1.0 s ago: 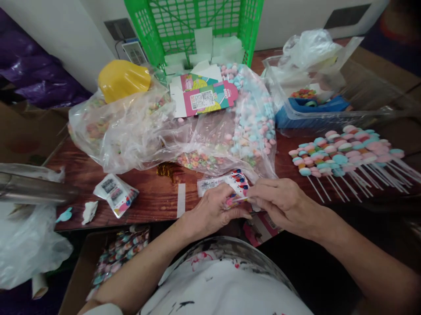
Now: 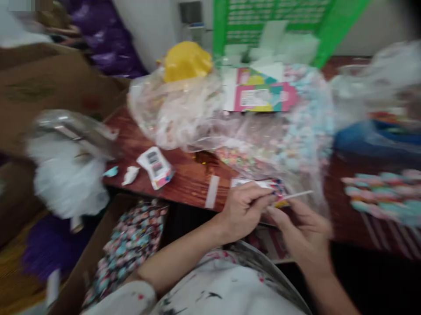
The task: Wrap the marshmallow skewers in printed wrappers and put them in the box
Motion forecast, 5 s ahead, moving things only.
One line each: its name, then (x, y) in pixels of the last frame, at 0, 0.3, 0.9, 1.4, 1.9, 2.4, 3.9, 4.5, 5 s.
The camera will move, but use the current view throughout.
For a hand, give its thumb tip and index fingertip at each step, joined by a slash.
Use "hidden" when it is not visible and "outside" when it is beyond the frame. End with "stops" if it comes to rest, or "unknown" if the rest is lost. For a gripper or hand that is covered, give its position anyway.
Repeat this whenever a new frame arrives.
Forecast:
pastel marshmallow skewer: (263, 203) (278, 230) (251, 239) (211, 225) (184, 194) (185, 197) (230, 227) (241, 212) (252, 237)
clear printed wrapper: (265, 202) (276, 232) (248, 240) (208, 226) (184, 194) (183, 200) (227, 225) (239, 208) (254, 247)
gold twist tie: hidden hidden hidden hidden hidden (221, 165) (252, 211) (252, 232) (249, 204)
left hand: (280, 198)/(282, 202) (295, 212)/(280, 224) (280, 235)/(271, 249) (232, 217)/(229, 223) (194, 189)/(190, 205) (193, 180)/(197, 187) (253, 233)/(250, 229) (247, 204)/(245, 188) (245, 183)/(262, 185)
right hand: (282, 209)/(279, 199) (298, 208)/(288, 208) (284, 227)/(276, 226) (242, 214)/(227, 212) (217, 164)/(217, 167) (228, 168)/(227, 172) (270, 228)/(249, 227) (264, 234)/(257, 236) (252, 203)/(261, 213)

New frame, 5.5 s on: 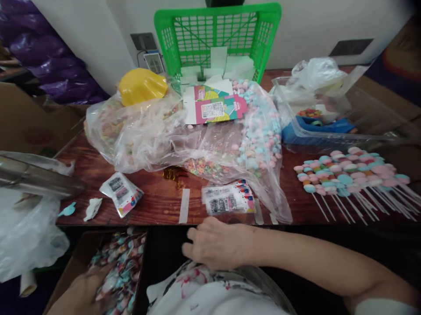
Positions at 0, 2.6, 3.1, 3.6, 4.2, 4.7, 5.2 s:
pastel marshmallow skewer: hidden (328, 148) (320, 148) (312, 148) (307, 182) (309, 169) hidden
left hand: (109, 285)/(118, 269) (225, 206)/(228, 215) (227, 204)/(230, 211) (229, 198)/(229, 207) (225, 203)/(230, 194) (225, 202)/(229, 199) (226, 203)/(229, 201)
right hand: (193, 256)/(189, 255) (347, 140)/(344, 145) unknown

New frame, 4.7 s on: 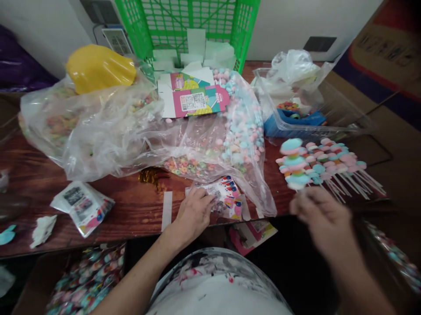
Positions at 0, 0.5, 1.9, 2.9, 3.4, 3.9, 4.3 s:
pastel marshmallow skewer: (295, 164) hidden (220, 185) (254, 206) (263, 214) (261, 214) (259, 216)
left hand: (212, 203)/(216, 199) (213, 204)/(216, 201) (214, 206)/(212, 207) (214, 205)/(216, 207) stops

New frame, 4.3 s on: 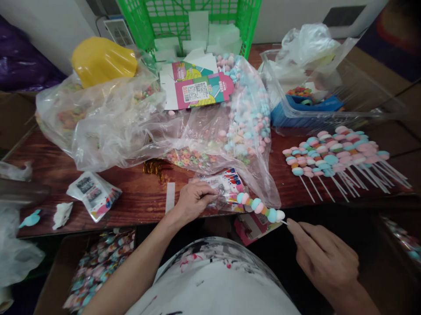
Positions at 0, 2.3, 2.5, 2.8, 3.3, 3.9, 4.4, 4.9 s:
pastel marshmallow skewer: (261, 207) (324, 183) (323, 186) (316, 187) (305, 187) (291, 188) (287, 189) (261, 196)
clear printed wrapper: (220, 201) (224, 200) (224, 197) (220, 189) (221, 189) (218, 189) stops
left hand: (217, 197)/(218, 199) (219, 209)/(228, 203) (220, 208)/(225, 197) (213, 196)/(218, 191) (212, 201)/(216, 200) (212, 193)/(212, 198) (213, 188)/(210, 193) (213, 187)/(211, 189)
right hand: (303, 236)/(287, 223) (367, 206)/(360, 199) (359, 216)/(357, 209) unknown

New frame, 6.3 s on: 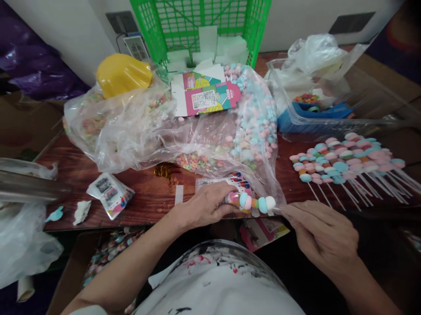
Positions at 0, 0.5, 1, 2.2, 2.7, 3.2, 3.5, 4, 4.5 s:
pastel marshmallow skewer: (251, 202) (256, 214) (253, 215) (252, 228) (250, 218) (250, 218) (253, 224) (245, 225) (250, 230)
clear printed wrapper: (224, 199) (232, 214) (229, 213) (234, 228) (226, 215) (225, 220) (228, 222) (227, 226) (231, 230)
left hand: (238, 211)/(241, 197) (249, 236)/(245, 224) (246, 230)/(243, 217) (259, 273)/(256, 236) (233, 248)/(246, 201) (241, 263)/(234, 237) (248, 258)/(235, 238) (254, 262)/(242, 243) (255, 274)/(243, 244)
right hand: (294, 216)/(279, 210) (308, 220)/(287, 214) (307, 222)/(283, 220) (305, 222)/(281, 225) (299, 227)/(281, 221) (298, 225)/(281, 222) (307, 220)/(283, 222) (295, 224)/(273, 223) (300, 228)/(277, 227)

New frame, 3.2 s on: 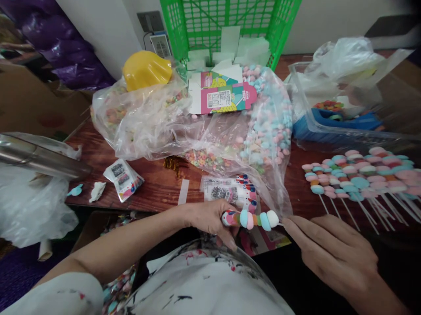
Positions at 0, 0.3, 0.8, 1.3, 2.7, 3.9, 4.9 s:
pastel marshmallow skewer: (251, 220) (253, 225) (246, 226) (250, 231) (240, 219) (235, 220) (233, 224)
clear printed wrapper: (226, 218) (229, 221) (227, 224) (231, 228) (230, 216) (229, 219) (234, 224)
left hand: (237, 261)/(233, 236) (245, 258)/(234, 237) (250, 263)/(241, 243) (249, 274)/(242, 245) (229, 217)/(232, 214) (242, 242)/(243, 228) (254, 230)/(247, 236)
right hand: (302, 234)/(284, 228) (312, 230)/(285, 229) (298, 233)/(275, 228) (303, 238)/(279, 232) (280, 230)/(267, 228) (276, 228)/(258, 221) (275, 223)/(261, 223)

